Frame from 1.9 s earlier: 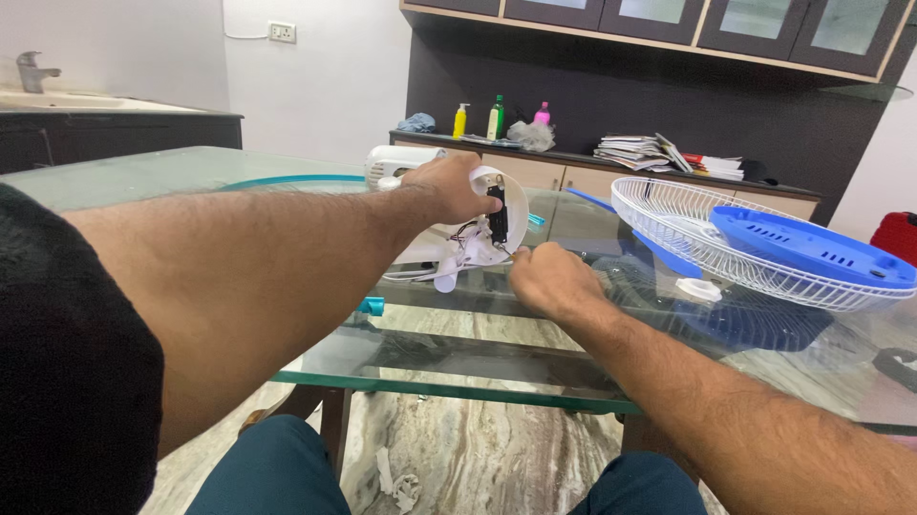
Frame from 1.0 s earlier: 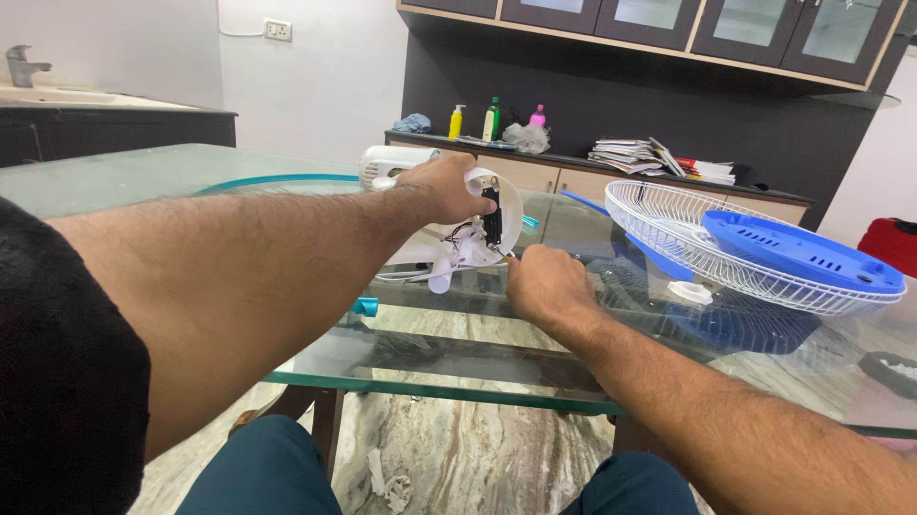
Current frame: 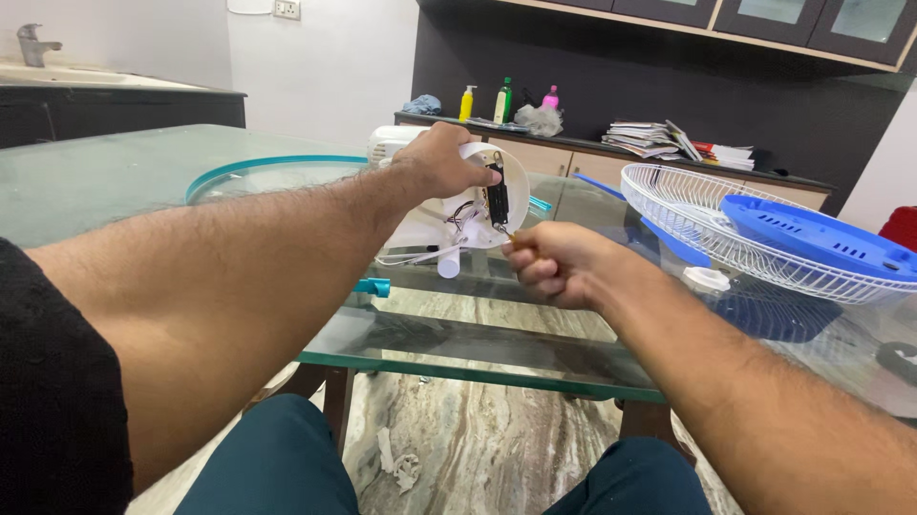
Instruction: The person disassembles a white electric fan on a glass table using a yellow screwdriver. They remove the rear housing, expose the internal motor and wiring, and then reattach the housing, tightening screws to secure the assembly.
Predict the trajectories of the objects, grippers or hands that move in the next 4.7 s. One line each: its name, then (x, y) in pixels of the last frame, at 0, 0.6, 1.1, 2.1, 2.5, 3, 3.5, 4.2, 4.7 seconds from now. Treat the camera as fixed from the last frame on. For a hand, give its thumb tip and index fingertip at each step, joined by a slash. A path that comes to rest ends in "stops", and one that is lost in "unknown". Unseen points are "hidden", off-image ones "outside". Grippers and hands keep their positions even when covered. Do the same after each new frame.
right hand: (515, 238)/(508, 247) (508, 244)/(522, 256) (526, 269)/(535, 273) (510, 249)/(532, 266) (507, 254)/(529, 268) (513, 242)/(538, 261) (517, 249)/(536, 270) (513, 263)/(534, 273) (518, 259)/(536, 259)

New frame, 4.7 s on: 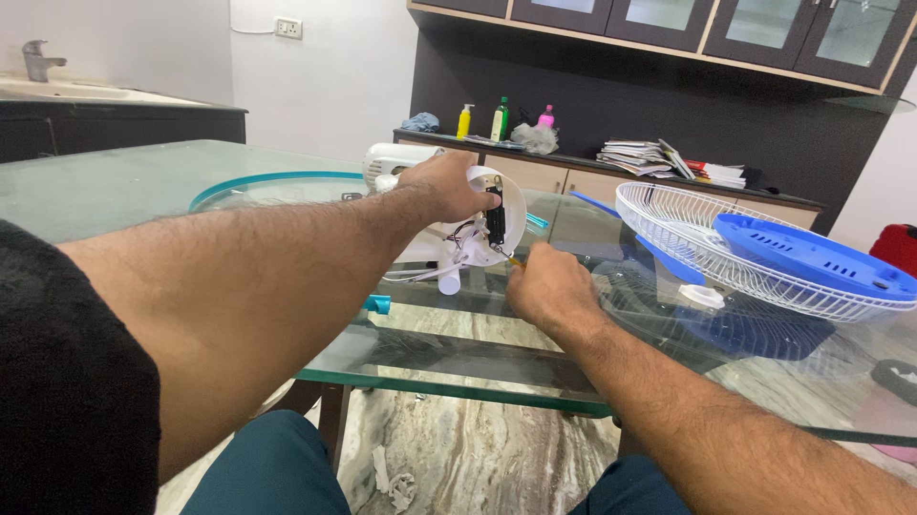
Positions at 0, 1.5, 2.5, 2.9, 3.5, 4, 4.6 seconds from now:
right hand: (517, 275)/(535, 275) (524, 272)/(519, 262) (528, 277)/(516, 254) (522, 269)/(524, 263) (529, 269)/(526, 265) (524, 266)/(519, 261) (522, 261)/(512, 256)

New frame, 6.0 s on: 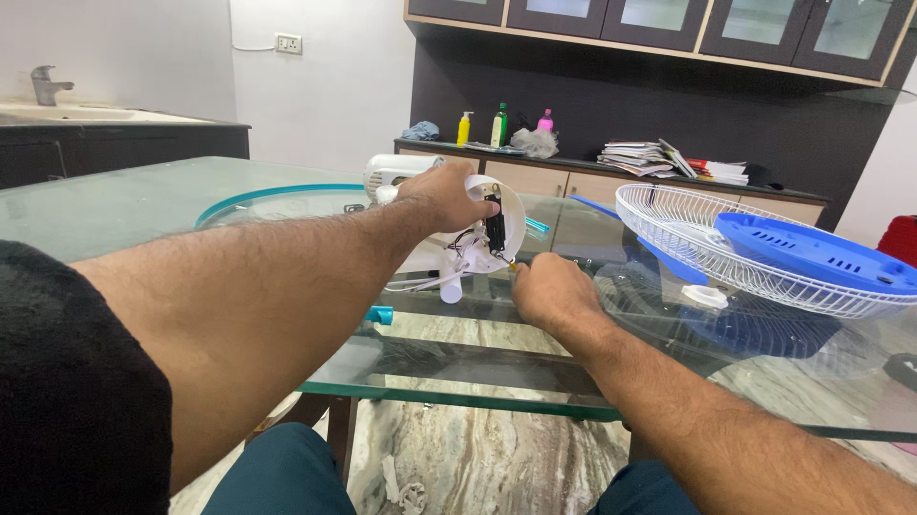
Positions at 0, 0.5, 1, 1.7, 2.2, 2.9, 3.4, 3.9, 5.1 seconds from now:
right hand: (517, 268)/(536, 288) (513, 281)/(532, 268) (520, 261)/(532, 265) (518, 276)/(517, 263) (519, 264)/(530, 257) (517, 280)/(521, 264) stops

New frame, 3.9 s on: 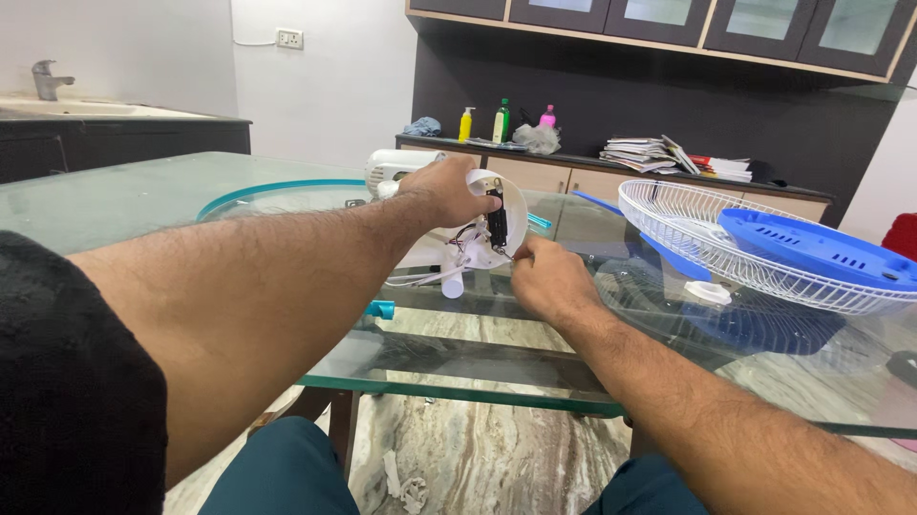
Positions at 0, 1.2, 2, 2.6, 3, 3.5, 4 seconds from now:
right hand: (523, 263)/(515, 256) (523, 268)/(516, 261) (520, 277)/(529, 269) (531, 278)/(531, 247) (525, 263)/(526, 260) (526, 281)/(523, 259) (535, 267)/(530, 270)

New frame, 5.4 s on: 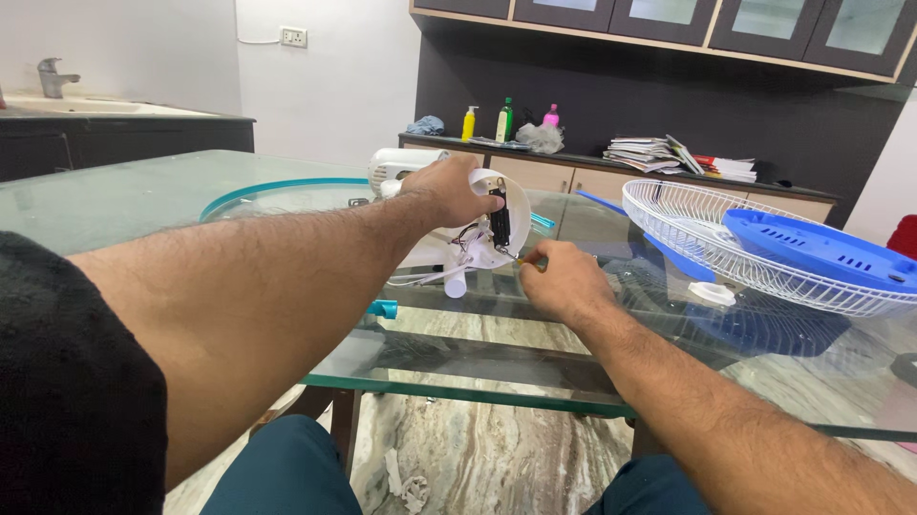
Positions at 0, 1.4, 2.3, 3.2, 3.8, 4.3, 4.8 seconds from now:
yellow screwdriver: (527, 262) (523, 259) (522, 256) (513, 232) (553, 229) (638, 235) (613, 230)
right hand: (525, 272)/(530, 263) (528, 265)/(532, 268) (531, 258)/(545, 263) (504, 257)/(512, 250) (536, 236)/(549, 231) (615, 244)/(622, 245) (600, 236)/(597, 245)

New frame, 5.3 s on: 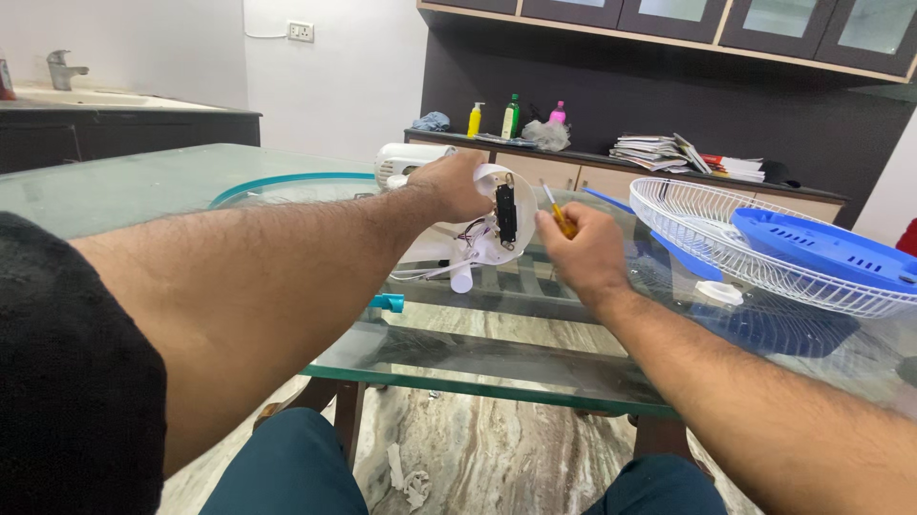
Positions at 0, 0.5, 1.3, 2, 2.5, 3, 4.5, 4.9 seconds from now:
yellow screwdriver: (560, 219) (514, 219) (540, 232) (519, 261) (552, 247) (583, 235) (576, 208) (527, 250)
white fan body: (467, 227) (461, 226) (458, 225) (454, 214) stops
black switch block with white buttons: (506, 213) (506, 203) (523, 212) (495, 260) (489, 274) stops
left hand: (489, 209)/(480, 176) (479, 200)/(482, 168) (476, 203)/(479, 170) (488, 188)/(484, 171) (483, 265)/(456, 256) (467, 287)/(474, 260) (464, 283)/(473, 260) (461, 279)/(466, 267)
right hand: (541, 217)/(551, 236) (494, 222)/(518, 211) (517, 236)/(541, 230) (508, 276)/(506, 248) (539, 227)/(535, 244) (584, 223)/(589, 220) (562, 217)/(562, 226) (502, 254)/(517, 251)

